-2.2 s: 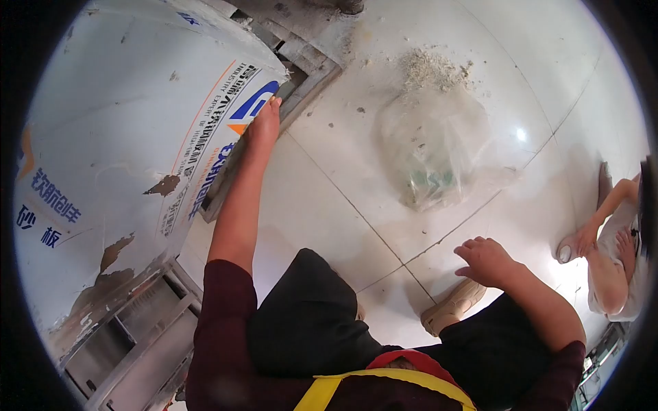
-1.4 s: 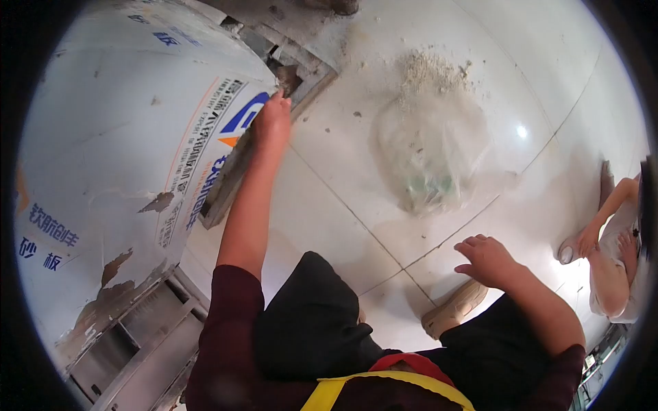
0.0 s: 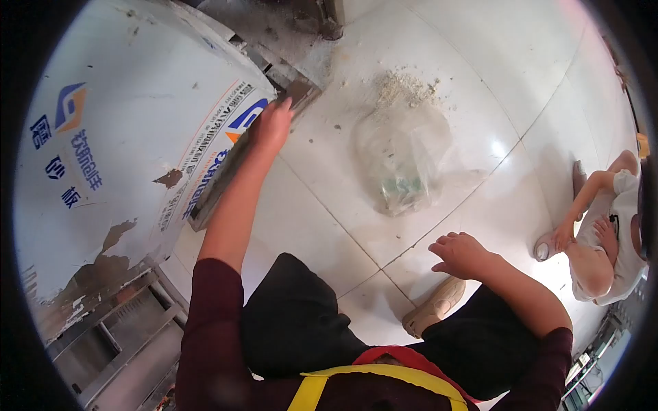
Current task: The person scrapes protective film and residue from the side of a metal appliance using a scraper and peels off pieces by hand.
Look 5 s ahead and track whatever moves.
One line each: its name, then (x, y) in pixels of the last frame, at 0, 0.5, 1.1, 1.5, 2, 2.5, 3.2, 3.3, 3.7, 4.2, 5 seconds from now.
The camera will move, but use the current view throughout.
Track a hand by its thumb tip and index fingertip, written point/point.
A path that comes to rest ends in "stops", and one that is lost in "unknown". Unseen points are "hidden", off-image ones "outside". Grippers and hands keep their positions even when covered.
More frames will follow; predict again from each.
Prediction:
metal scraper with wooden handle: (294, 95) (297, 97) (286, 109) (273, 124) (309, 109) (334, 147) (300, 187) (309, 184) (330, 180) (316, 187) (310, 186)
left hand: (289, 115)/(286, 102) (289, 119)/(286, 106) (276, 130)/(276, 116) (268, 141)/(269, 125) (298, 133)/(303, 113) (324, 164)/(324, 150) (288, 206)/(285, 206) (295, 199)/(294, 200) (315, 188)/(313, 190) (305, 193)/(300, 195) (291, 193)/(284, 197)
right hand: (436, 267)/(438, 250) (432, 264)/(432, 247) (430, 261)/(429, 243) (432, 264)/(430, 246) (426, 272)/(428, 254) (414, 216)/(425, 208) (418, 203)/(419, 201) (470, 158)/(465, 162) (595, 152)/(588, 146) (606, 120)/(596, 106) (434, 293)/(424, 274)

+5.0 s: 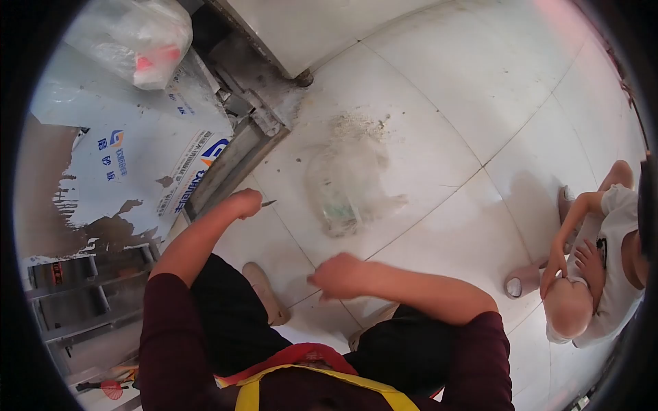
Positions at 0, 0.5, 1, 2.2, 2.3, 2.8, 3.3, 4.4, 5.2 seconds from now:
metal scraper with wooden handle: (266, 203) (266, 187) (217, 223) (189, 215) (194, 214) (192, 205) (202, 202) hidden hidden
left hand: (251, 206)/(246, 209) (253, 203)/(256, 193) (218, 244)/(214, 229) (189, 216)/(188, 213) (188, 221)/(188, 219) (185, 216)/(186, 209) (192, 209)/(192, 201) (204, 195)/(201, 185) (205, 197)/(204, 189)
right hand: (324, 292)/(321, 275) (303, 301)/(302, 290) (307, 299)/(306, 290) (282, 288)/(286, 282) (281, 289)/(285, 284) (269, 290)/(275, 285) (273, 294)/(279, 288) (364, 350)/(373, 344) (356, 351)/(370, 353)

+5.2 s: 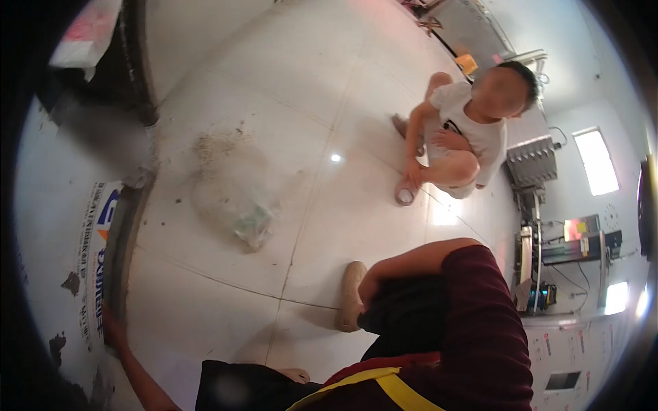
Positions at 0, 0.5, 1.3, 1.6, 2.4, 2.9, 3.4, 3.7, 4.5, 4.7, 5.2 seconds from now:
metal scraper with wooden handle: hidden hidden hidden (111, 245) (115, 222) (121, 205) (128, 210) hidden hidden hidden hidden
left hand: (104, 308)/(97, 300) (106, 310)/(100, 300) (98, 276)/(91, 268) (103, 241)/(99, 232) (107, 220)/(102, 210) (114, 228)/(109, 220) (110, 241)/(106, 226) (102, 344)/(90, 337) (106, 355)/(99, 349) (105, 334)/(99, 328) (104, 305)/(97, 298)
right hand: (365, 314)/(371, 309) (366, 312)/(370, 310) (355, 307)/(347, 301) (360, 308)/(350, 302) (358, 308)/(348, 301) (356, 304)/(347, 295) (354, 306)/(343, 297) (345, 304)/(333, 295) (336, 302)/(326, 292) (320, 261)/(306, 239) (341, 41)/(348, 19)

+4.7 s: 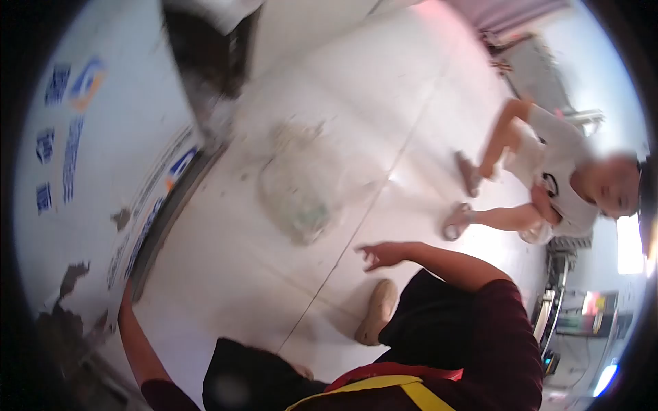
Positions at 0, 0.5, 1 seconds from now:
left hand: (123, 275)/(118, 267) (133, 249)/(128, 240) (143, 215)/(140, 207)
right hand: (368, 269)/(359, 246) (445, 79)/(450, 59) (397, 275)/(389, 268)

